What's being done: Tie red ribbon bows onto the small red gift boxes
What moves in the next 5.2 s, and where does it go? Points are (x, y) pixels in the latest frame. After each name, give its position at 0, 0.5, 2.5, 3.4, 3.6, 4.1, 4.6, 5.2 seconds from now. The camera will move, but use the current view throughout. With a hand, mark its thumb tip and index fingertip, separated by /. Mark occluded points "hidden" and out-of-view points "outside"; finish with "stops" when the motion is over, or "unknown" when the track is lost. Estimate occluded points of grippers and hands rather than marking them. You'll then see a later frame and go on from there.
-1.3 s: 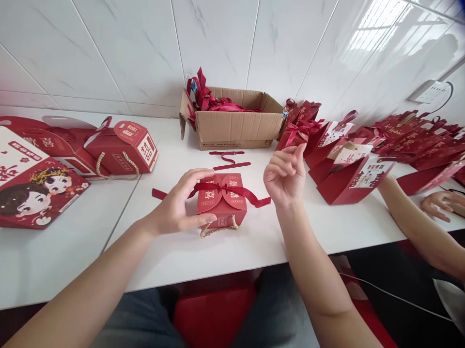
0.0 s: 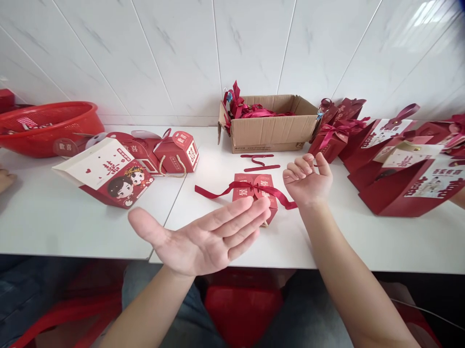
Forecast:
small red gift box with rope handles, no ribbon: (177, 153) (177, 153) (177, 153) (178, 152) (188, 155) (237, 179) stops
left hand: (165, 223)/(251, 200) (162, 226)/(234, 194) (248, 204)/(246, 179) (191, 161)/(153, 146) (195, 165)/(160, 144) (227, 194)/(217, 155) (226, 196)/(216, 156) (225, 198)/(218, 156)
right hand: (318, 150)/(314, 162) (317, 151)/(314, 163) (307, 222)/(284, 216) (278, 236)/(280, 225) (275, 237)/(281, 215) (259, 215)/(260, 187) (245, 185)/(245, 178) (244, 187)/(242, 176)

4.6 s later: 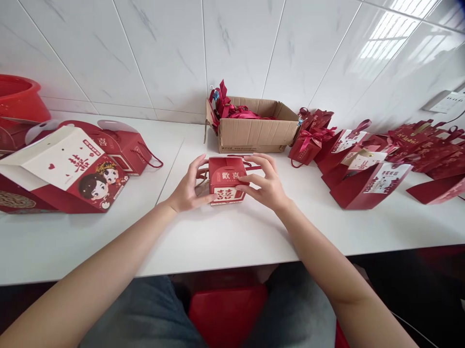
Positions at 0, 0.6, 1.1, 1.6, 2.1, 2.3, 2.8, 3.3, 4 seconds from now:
right hand: (236, 186)/(236, 179) (236, 188)/(233, 177) (287, 172)/(244, 155) (298, 178)/(245, 190) (306, 168)/(263, 190) (304, 174)/(268, 195) (305, 163)/(254, 160) (304, 165)/(259, 156) (305, 169)/(261, 162)

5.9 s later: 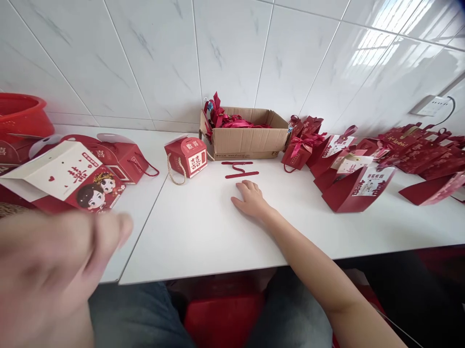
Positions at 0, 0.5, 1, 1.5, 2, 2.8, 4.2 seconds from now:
red and cream cartoon couple gift box: (71, 180) (71, 180) (82, 181) (202, 169) stops
short red ribbon strip: (238, 169) (238, 169) (238, 169) (238, 169) (236, 165) (224, 186) (230, 198)
right hand: (233, 198)/(235, 185) (234, 199)/(236, 187) (234, 198)/(235, 188) (253, 165)/(247, 162) (249, 162)/(242, 162) (228, 186)/(227, 190) (329, 262)/(339, 245)

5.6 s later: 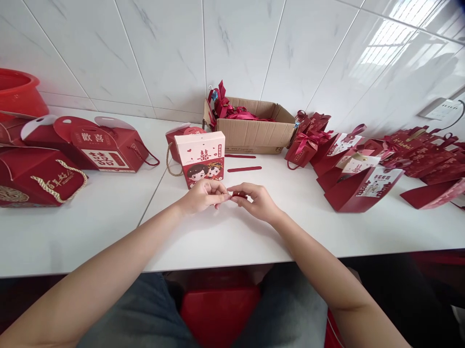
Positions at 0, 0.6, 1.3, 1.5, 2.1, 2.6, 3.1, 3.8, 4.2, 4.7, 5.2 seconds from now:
red and cream cartoon couple gift box: (201, 159) (201, 159) (201, 159) (203, 159) (232, 182) (232, 199) (232, 205) (236, 191) (236, 184) (241, 177) (245, 181)
short red ribbon strip: (234, 194) (230, 199) (229, 199) (233, 195) (252, 186) (250, 193) hidden hidden (246, 191) (244, 200) (216, 178)
right hand: (231, 198)/(228, 193) (234, 199)/(231, 203) (228, 200)/(224, 204) (230, 195)/(228, 198) (254, 188)/(253, 190) (250, 193)/(248, 197) (245, 188)/(241, 192) (246, 194)/(247, 192) (252, 184)/(254, 187) (256, 176)/(259, 178) (263, 173)/(269, 176)

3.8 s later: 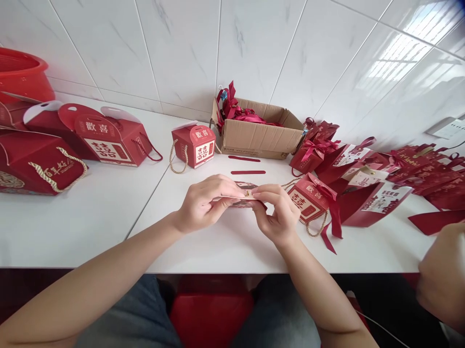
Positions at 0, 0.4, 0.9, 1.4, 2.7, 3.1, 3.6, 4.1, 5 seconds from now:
red and cream cartoon couple gift box: (241, 195) (241, 187) (247, 182) (251, 186) (251, 191) (250, 195) (246, 196) (250, 202) (256, 208)
short red ribbon strip: hidden (252, 196) (248, 204) (222, 180) (229, 207) (228, 213) (227, 218) (235, 206) (236, 197)
left hand: (239, 198)/(246, 200) (255, 209)/(250, 211) (249, 204)/(247, 209) (232, 181)/(228, 183) (246, 198)/(245, 203) (243, 205)/(242, 214) (242, 210)/(239, 203) (233, 200)/(248, 199) (253, 209)/(246, 200)
right hand: (253, 200)/(255, 198) (259, 190)/(262, 193) (264, 182)/(267, 184) (271, 179)/(277, 183) (246, 210)/(238, 210) (245, 211)/(240, 212) (242, 211)/(243, 206) (247, 208)/(251, 207) (251, 207)/(251, 201)

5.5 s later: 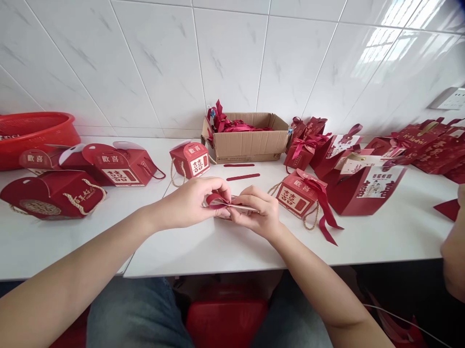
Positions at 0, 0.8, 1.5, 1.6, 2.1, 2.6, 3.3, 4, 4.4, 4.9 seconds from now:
small red gift box with satin ribbon: (298, 193) (298, 193) (298, 193) (298, 193) (298, 193) (298, 193) (298, 193) (234, 201) (227, 210) (225, 212)
red and cream cartoon couple gift box: (234, 207) (239, 210) (237, 208) (235, 209) (236, 209) (380, 251) outside stops
short red ribbon strip: (217, 200) (226, 188) (238, 181) (237, 180) (241, 175) outside hidden hidden hidden hidden
left hand: (232, 210)/(227, 205) (231, 195)/(228, 173) (216, 183)/(209, 163) (216, 183)/(209, 169) (222, 185)/(215, 174) (223, 184)/(216, 175) (225, 187)/(217, 175) (221, 192)/(218, 172) (222, 192)/(219, 190) (231, 197)/(224, 199)
right hand: (229, 210)/(230, 205) (238, 200)/(235, 197) (254, 189)/(245, 187) (253, 189)/(245, 187) (257, 216)/(276, 181) (341, 262)/(391, 257) (364, 204)/(371, 188) (269, 192)/(264, 182) (256, 179)/(255, 182) (241, 201)/(246, 209)

